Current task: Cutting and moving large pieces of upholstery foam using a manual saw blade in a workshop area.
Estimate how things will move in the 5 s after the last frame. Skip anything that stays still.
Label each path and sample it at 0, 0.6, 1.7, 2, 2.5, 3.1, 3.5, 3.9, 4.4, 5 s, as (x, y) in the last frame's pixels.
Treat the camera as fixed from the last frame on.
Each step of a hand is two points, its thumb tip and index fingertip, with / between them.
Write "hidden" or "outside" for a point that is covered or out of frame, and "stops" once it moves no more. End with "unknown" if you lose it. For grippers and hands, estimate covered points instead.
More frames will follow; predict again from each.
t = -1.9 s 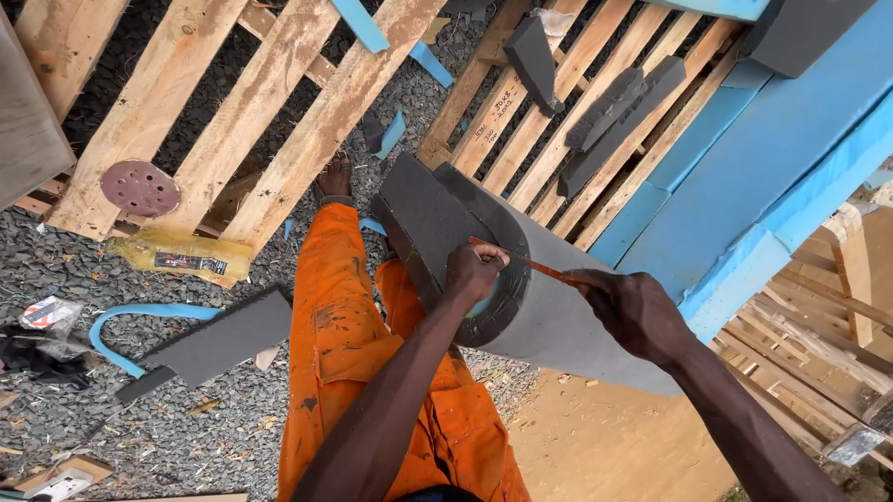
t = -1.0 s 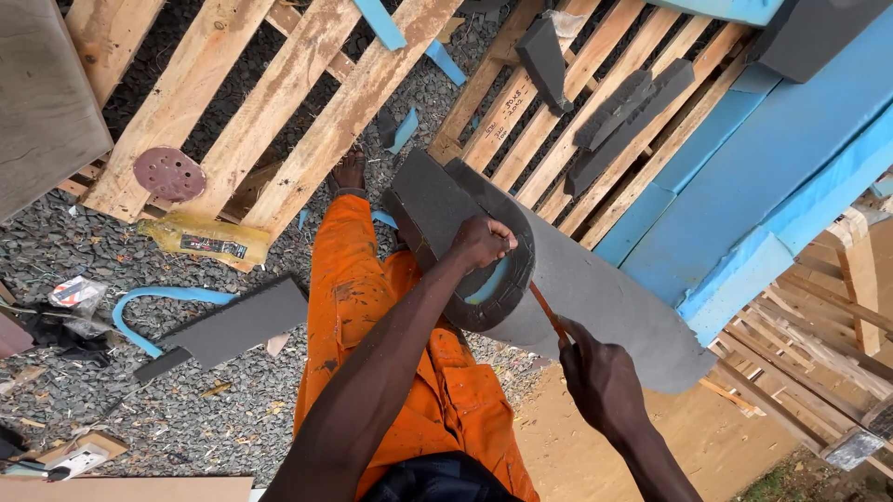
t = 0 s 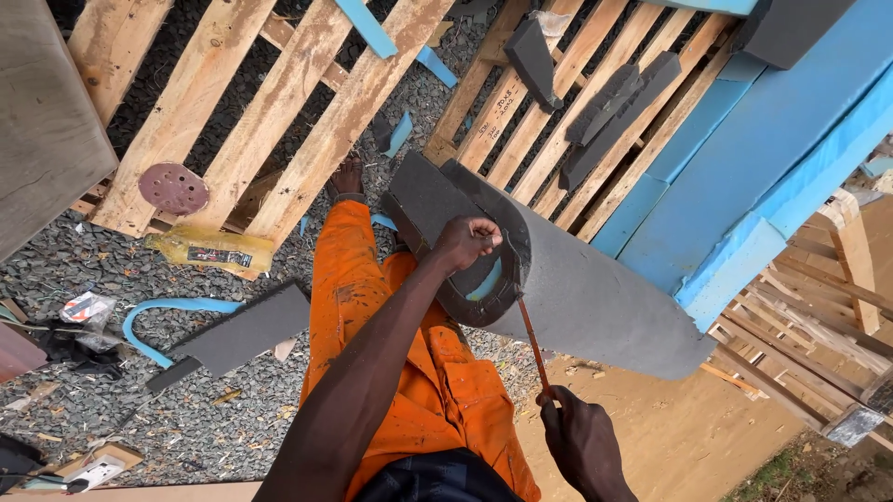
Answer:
orange hacksaw blade: (533, 342) (514, 289) (493, 297) (482, 358) (491, 279) (465, 339) (470, 300) (472, 287) (459, 303) (451, 309)
long grey foam strip with blue patch: (507, 254) (498, 257) (488, 263) (496, 268) (486, 266) (452, 270) (438, 273) (431, 274) (417, 277) (400, 270)
left hand: (500, 237)/(500, 235) (488, 241)/(487, 239) (480, 238)/(479, 237) (493, 259)/(494, 235) (488, 286)/(464, 237) (453, 285)/(428, 237) (435, 285)/(409, 237) (425, 282)/(395, 236) (410, 276)/(375, 231) (393, 265)/(354, 221)
right hand: (549, 400)/(542, 407) (527, 335)/(520, 343) (495, 350)/(496, 361) (471, 414)/(470, 428) (484, 334)/(480, 350) (445, 398)/(436, 419) (447, 363)/(439, 385) (450, 345)/(437, 365) (429, 361)/(420, 383) (420, 364)/(406, 383)

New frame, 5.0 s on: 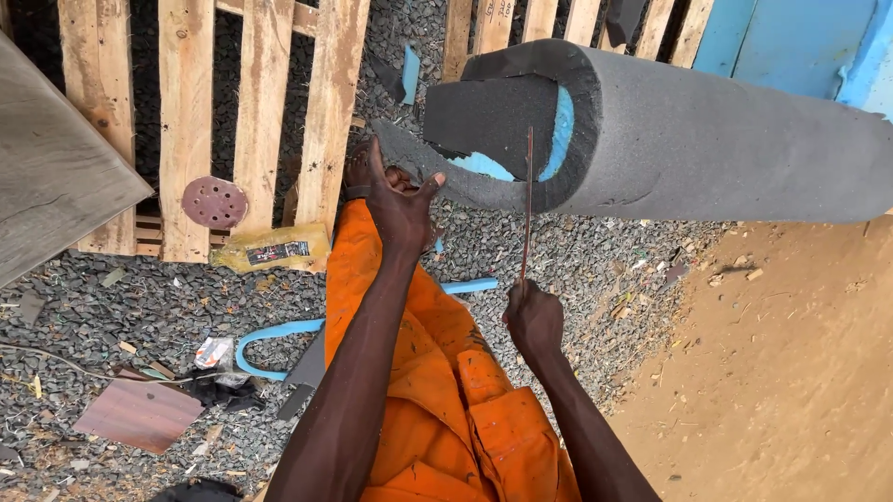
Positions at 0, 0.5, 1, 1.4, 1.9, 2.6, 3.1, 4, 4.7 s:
orange hacksaw blade: (529, 206) (525, 166) (517, 160) (512, 149) (502, 166) (498, 158) (500, 138) (479, 161) (465, 231)
long grey foam strip with blue patch: (446, 174) (430, 180) (413, 180) (401, 177) (386, 175) (365, 173) (357, 169) (316, 159) (292, 213)
left hand: (436, 172)/(371, 135) (414, 178)/(347, 144) (392, 175)/(328, 146) (378, 173)/(308, 142) (358, 169)/(287, 140) (330, 163)/(262, 132) (319, 155)/(253, 122) (288, 145)/(206, 108) (260, 145)/(260, 157)
right hand: (517, 284)/(508, 311) (518, 243)/(511, 266) (505, 235)/(497, 257) (494, 228)/(496, 248) (487, 235)/(483, 259) (475, 234)/(479, 248) (477, 220)/(479, 235) (465, 221)/(462, 236) (459, 283)/(453, 300)

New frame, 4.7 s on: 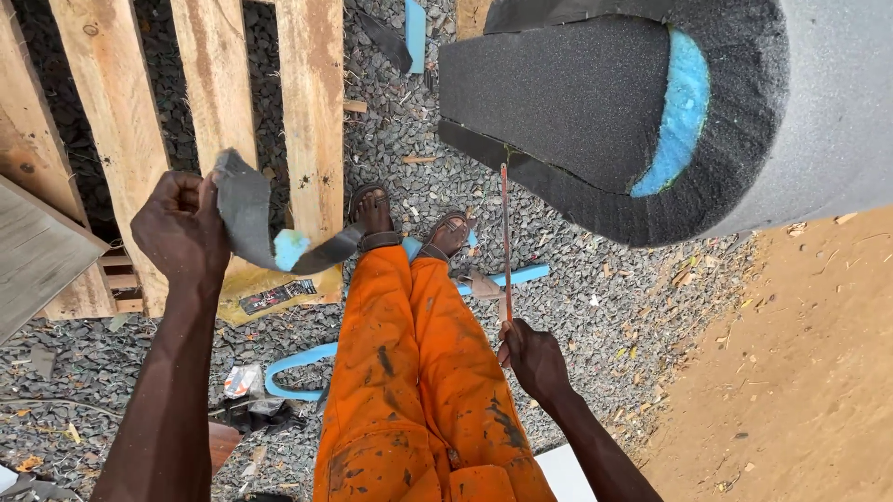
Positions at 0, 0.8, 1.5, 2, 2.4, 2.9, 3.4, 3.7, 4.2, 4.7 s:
orange hacksaw blade: (507, 248) (550, 168) (547, 146) (546, 130) (540, 117) (519, 126) (509, 167) (510, 119) (490, 134) (494, 135)
long grey foam strip with blue patch: (276, 251) (272, 210) stops
short grey foam offcut: hidden hidden hidden hidden hidden (501, 156) (483, 156) (463, 150) (411, 138) hidden
left hand: (208, 176)/(212, 193) (498, 151)/(505, 145) (493, 140)/(497, 145) (528, 155)/(521, 143) (509, 144)/(507, 143) (483, 156)/(470, 134) (457, 154)/(451, 131) (433, 138)/(432, 134) (349, 120)/(348, 117) (406, 154)/(412, 148)
right hand: (507, 325)/(499, 341) (526, 266)/(517, 280) (526, 242)/(520, 258) (529, 229)/(520, 245) (523, 207)/(519, 230) (506, 226)/(512, 240) (491, 261)/(497, 271) (483, 218)/(493, 221) (479, 211)/(474, 228) (478, 213)/(483, 224)

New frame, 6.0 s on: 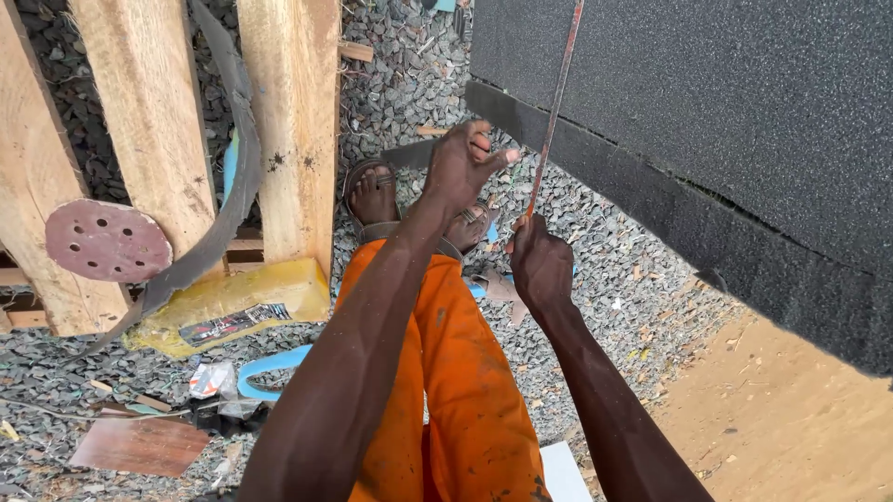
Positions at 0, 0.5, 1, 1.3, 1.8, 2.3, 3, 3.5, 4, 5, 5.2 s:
orange hacksaw blade: (555, 106) (551, 111) (540, 100) (524, 104) (525, 94) (514, 112) (514, 205) (613, 376) hidden hidden hidden
thin grey foam scrap: hidden (488, 130) (428, 141) (435, 132) (461, 116) (438, 144) hidden hidden hidden hidden hidden
left hand: (509, 154)/(486, 132) (474, 123)/(477, 124) (383, 136)/(368, 140) (426, 138)/(416, 152) (446, 106)/(446, 108) (417, 156)/(412, 156) (443, 228)/(440, 225) (518, 233)/(486, 239) unknown
right hand: (520, 223)/(516, 237) (519, 218)/(513, 235) (510, 209)/(505, 229) (495, 218)/(498, 234) (491, 197)/(483, 213) (494, 219)/(487, 238) (554, 280)/(549, 273) (750, 479)/(721, 444) unknown

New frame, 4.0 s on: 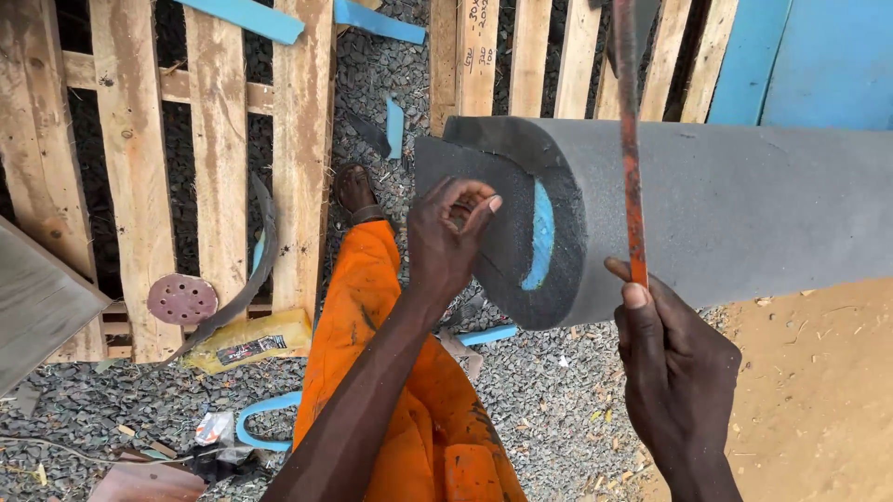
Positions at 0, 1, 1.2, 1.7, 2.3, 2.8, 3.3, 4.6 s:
orange hacksaw blade: (629, 139) (544, 86) (547, 99) (552, 136) (557, 109) (555, 132) (548, 215) (536, 172)
small jagged grey foam sliver: hidden hidden hidden hidden hidden hidden (531, 122) (512, 117)
left hand: (494, 197)/(494, 201) (560, 129)/(563, 129) (555, 140)/(565, 127) (535, 137)/(533, 120) (540, 134)/(537, 137) (540, 138)/(537, 136) (528, 130)/(527, 133) (498, 123)/(501, 129)
right hand: (636, 289)/(609, 263) (581, 188)/(594, 212) (585, 215)/(599, 231) (563, 264)/(567, 276) (555, 239)/(561, 257) (545, 260)/(547, 278) (522, 328)/(527, 337) (512, 273)/(506, 292)

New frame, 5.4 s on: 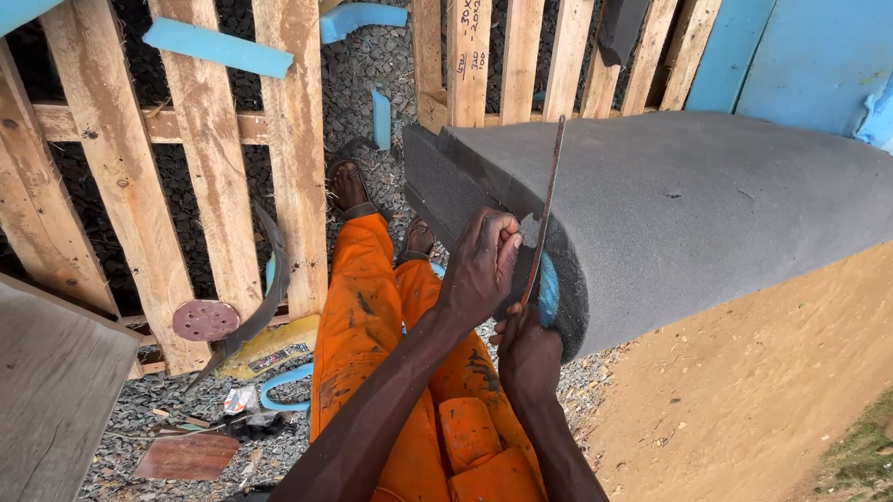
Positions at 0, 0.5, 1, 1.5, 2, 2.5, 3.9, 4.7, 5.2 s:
orange hacksaw blade: (546, 216) (539, 235) (529, 269) (530, 238) (536, 180) (529, 184) (670, 109) (663, 96) (653, 108)
small jagged grey foam sliver: (529, 230) (523, 233) (513, 224) (508, 218) (502, 216) (494, 213) (384, 176) stops
left hand: (515, 236)/(516, 233) (502, 234)/(504, 232) (488, 224)/(488, 226) (475, 221)/(477, 224) (469, 221)/(471, 222) (455, 213)/(455, 214) (474, 204)/(479, 201) (469, 166)/(469, 161) (412, 244)/(415, 242)
right hand: (514, 309)/(507, 318) (510, 319)/(505, 330) (499, 368)/(513, 351) (490, 344)/(507, 320) (498, 263)/(496, 280) (491, 280)/(493, 296) (661, 204)/(631, 221) (651, 204)/(624, 221) (651, 208)/(623, 225)

